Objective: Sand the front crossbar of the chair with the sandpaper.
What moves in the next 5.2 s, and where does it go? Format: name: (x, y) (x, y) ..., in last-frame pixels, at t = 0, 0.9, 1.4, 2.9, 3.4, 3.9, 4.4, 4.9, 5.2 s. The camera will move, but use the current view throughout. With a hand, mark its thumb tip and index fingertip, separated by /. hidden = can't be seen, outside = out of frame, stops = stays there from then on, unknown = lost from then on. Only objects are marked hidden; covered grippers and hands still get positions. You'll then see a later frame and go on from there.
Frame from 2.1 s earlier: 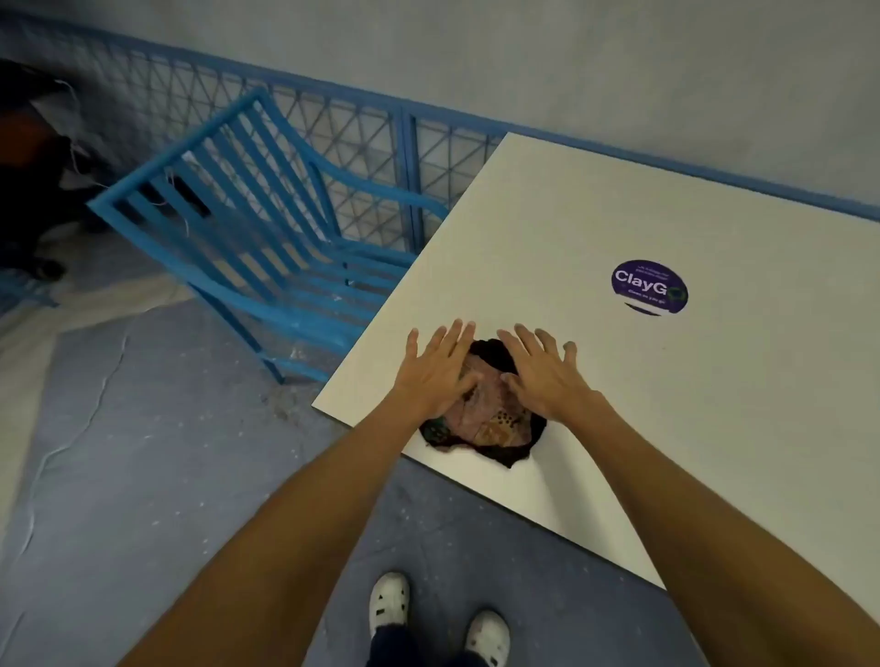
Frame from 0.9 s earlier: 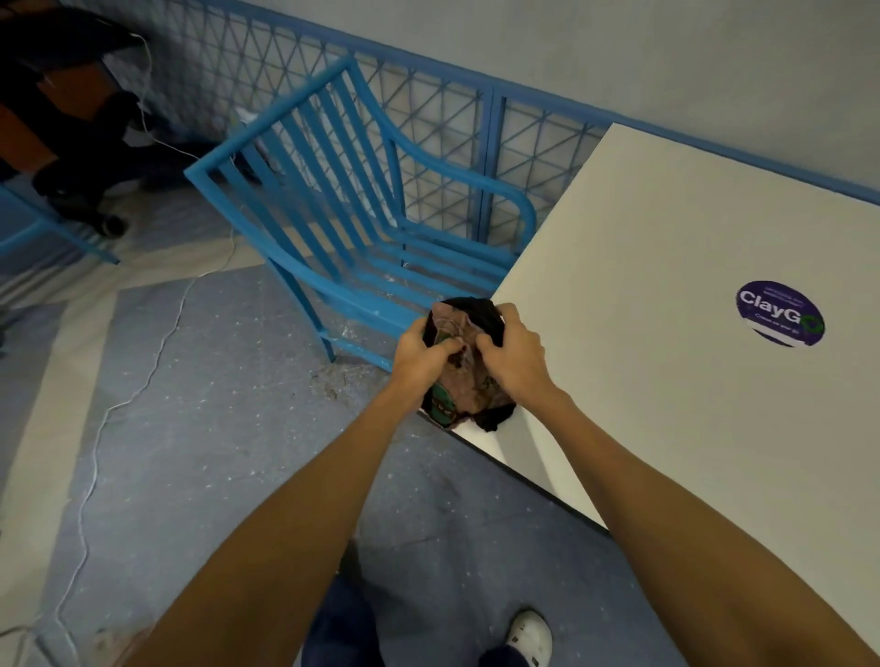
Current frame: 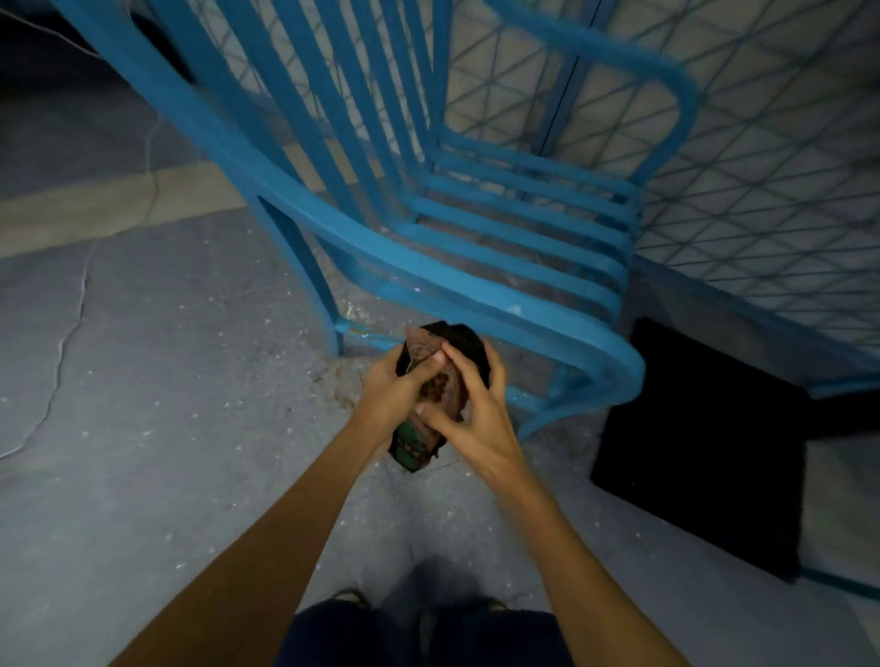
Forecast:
worn brown and black sandpaper: (436, 389) (528, 400) (533, 399) (507, 432) (504, 428) (484, 424) (469, 419) (493, 411) (497, 416)
left hand: (442, 354)/(441, 346) (459, 377)/(463, 356) (453, 375)/(450, 353) (448, 374)/(449, 356) (447, 372)/(448, 357) (436, 369)/(441, 350) stops
right hand: (415, 406)/(443, 343) (527, 415)/(532, 377) (517, 403)/(537, 378) (516, 421)/(511, 388) (514, 414)/(512, 383) (491, 412)/(490, 383) (477, 391)/(476, 370) (501, 366)/(494, 370) (502, 385)/(508, 368)

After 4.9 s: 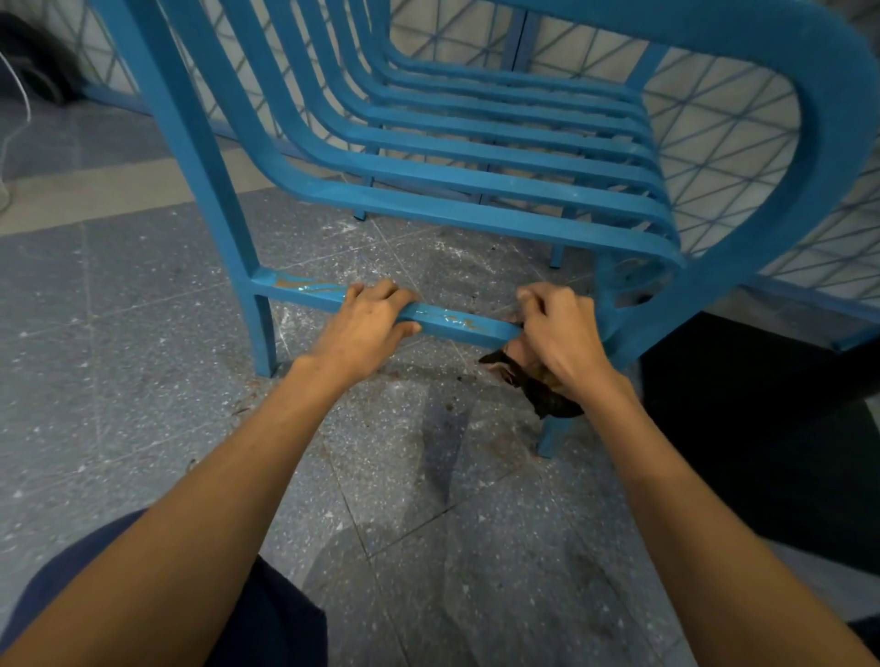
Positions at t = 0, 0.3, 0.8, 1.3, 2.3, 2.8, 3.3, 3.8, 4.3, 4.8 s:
worn brown and black sandpaper: (528, 364) (537, 374) (518, 388) (461, 378) (526, 383) (482, 389) (384, 354) (449, 324) (433, 344) (427, 359)
left hand: (418, 319)/(416, 293) (418, 319)/(416, 295) (418, 320)/(417, 293) (419, 318)/(418, 292) (397, 313)/(393, 288) (398, 316)/(393, 289) (372, 303)/(381, 260) (446, 295)/(418, 276) (466, 308)/(437, 282) (444, 317)/(440, 290)
right hand: (527, 291)/(515, 307) (533, 324)/(536, 299) (519, 341)/(503, 322) (466, 336)/(450, 311) (549, 333)/(538, 320) (508, 393)/(477, 337) (405, 320)/(390, 290) (444, 251)/(435, 243) (495, 288)/(483, 275) (464, 304)/(467, 320)

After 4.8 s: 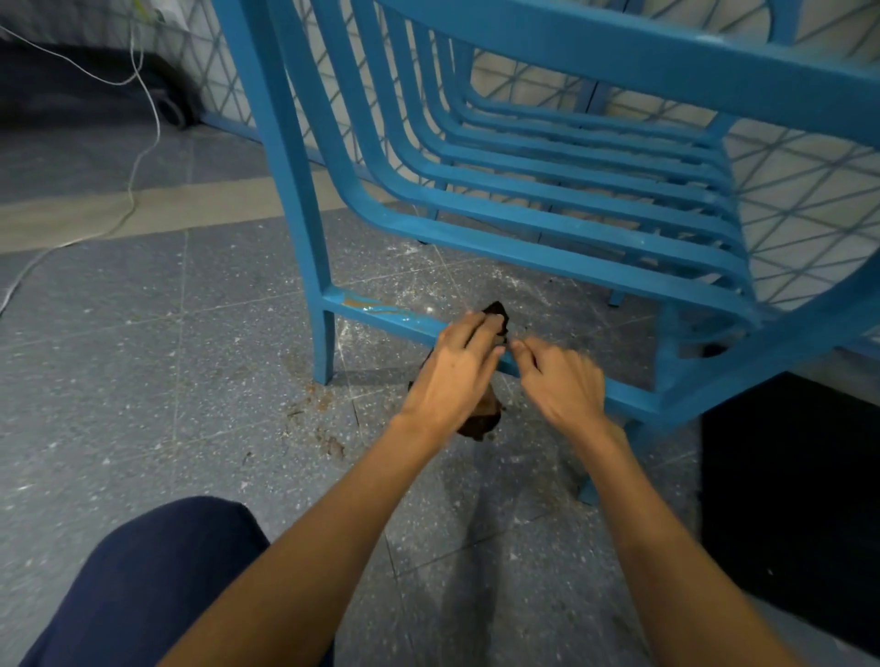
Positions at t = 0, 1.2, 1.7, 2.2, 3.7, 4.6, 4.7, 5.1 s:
worn brown and black sandpaper: (476, 388) (434, 369) (364, 341) (361, 340) (404, 357) (544, 381) (537, 375) (453, 347)
left hand: (497, 349)/(496, 322) (458, 326)/(460, 309) (377, 288)/(382, 279) (377, 288)/(384, 281) (411, 299)/(421, 295) (428, 320)/(431, 295) (425, 322)/(429, 297) (416, 321)/(426, 302)
right hand: (517, 339)/(519, 353) (502, 351)/(505, 331) (503, 352)/(507, 333) (501, 353)/(505, 334) (539, 354)/(517, 330) (549, 404)/(569, 340) (542, 394)/(553, 331) (463, 353)/(471, 316)

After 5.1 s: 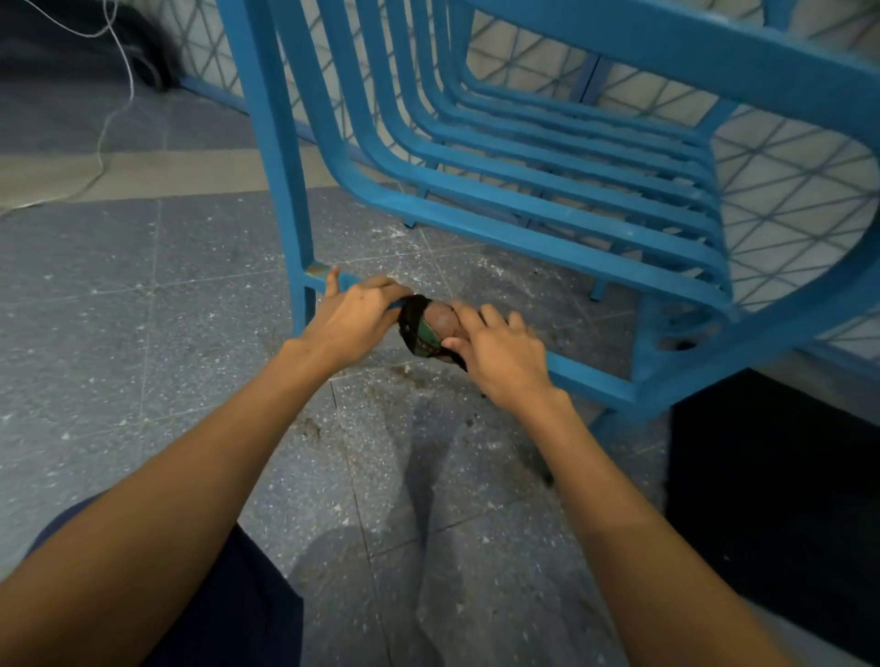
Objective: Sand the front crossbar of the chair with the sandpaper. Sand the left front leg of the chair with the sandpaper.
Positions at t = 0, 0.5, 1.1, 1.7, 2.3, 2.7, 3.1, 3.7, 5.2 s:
worn brown and black sandpaper: (437, 330) (454, 330) (451, 327) (402, 301) (362, 290) (348, 295) (368, 288) (378, 288) (386, 323)
left hand: (401, 302)/(412, 284) (403, 305)/(411, 286) (266, 202)/(271, 211) (293, 203)/(300, 204) (292, 207)/(304, 205) (294, 209)/(305, 210) (296, 214)/(305, 210) (294, 211)/(303, 209) (293, 214)/(306, 219)
right hand: (448, 336)/(457, 300) (458, 326)/(465, 286) (440, 323)/(468, 327) (389, 319)/(363, 283) (344, 299)/(331, 259) (308, 268)/(327, 268) (370, 317)/(324, 278) (348, 306)/(330, 264) (331, 271)/(360, 288)

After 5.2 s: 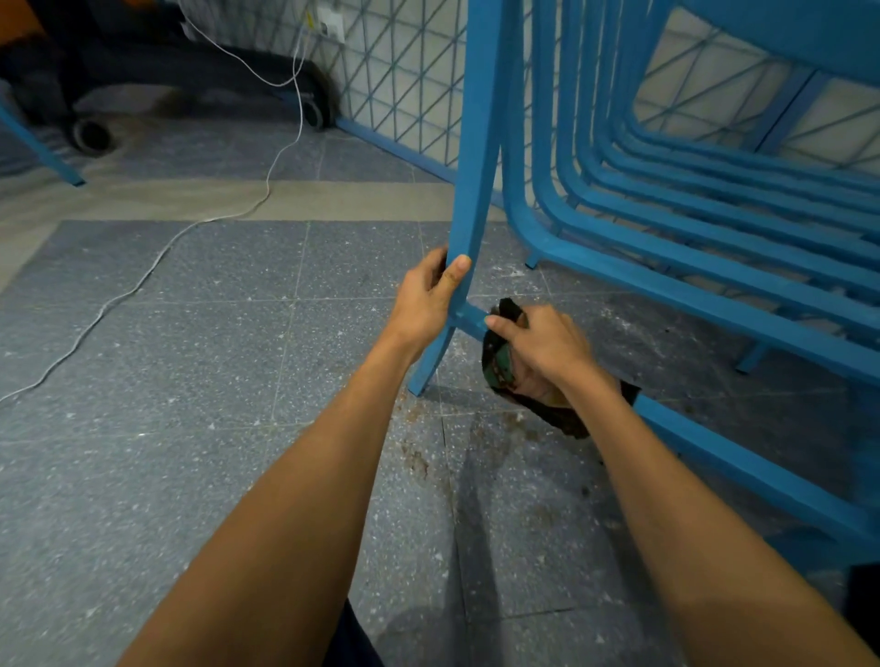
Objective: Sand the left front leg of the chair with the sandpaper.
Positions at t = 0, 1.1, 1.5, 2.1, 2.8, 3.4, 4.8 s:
worn brown and black sandpaper: (533, 377) (560, 369) (541, 359) (445, 390) (414, 336) (437, 333) (434, 348)
left hand: (465, 257)/(472, 262) (466, 259)/(469, 265) (459, 261)/(467, 259) (378, 337)/(383, 346) (412, 332)/(411, 302) (458, 354)/(431, 312) (449, 373)/(415, 324)
right hand: (485, 316)/(508, 335) (514, 377)/(487, 349) (488, 374)/(479, 364) (428, 327)/(434, 314) (484, 272)/(479, 254) (455, 286)/(462, 275) (455, 292)/(458, 286)

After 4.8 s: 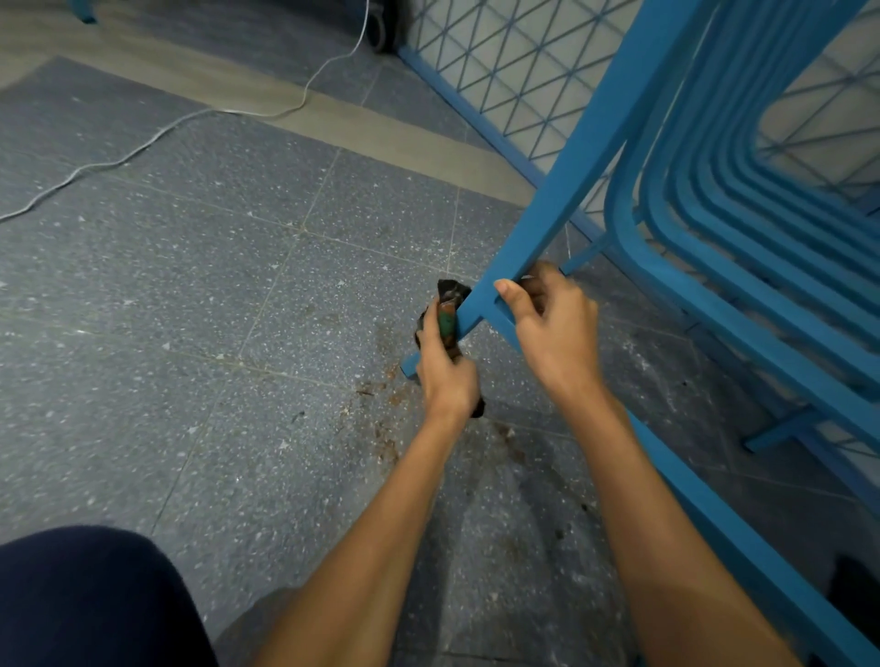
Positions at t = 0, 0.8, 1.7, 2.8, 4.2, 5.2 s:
worn brown and black sandpaper: (450, 334) (427, 359) (410, 368) (434, 327) (443, 444) (432, 358)
left hand: (458, 368)/(435, 300) (442, 389)/(435, 353) (418, 382)/(412, 363) (428, 344)/(452, 321) (450, 434)/(468, 405) (416, 317)/(466, 301)
right hand: (504, 279)/(507, 272) (503, 278)/(505, 277) (499, 275)/(503, 276) (504, 283)/(503, 285) (476, 410)/(456, 410) (446, 344)/(464, 324)

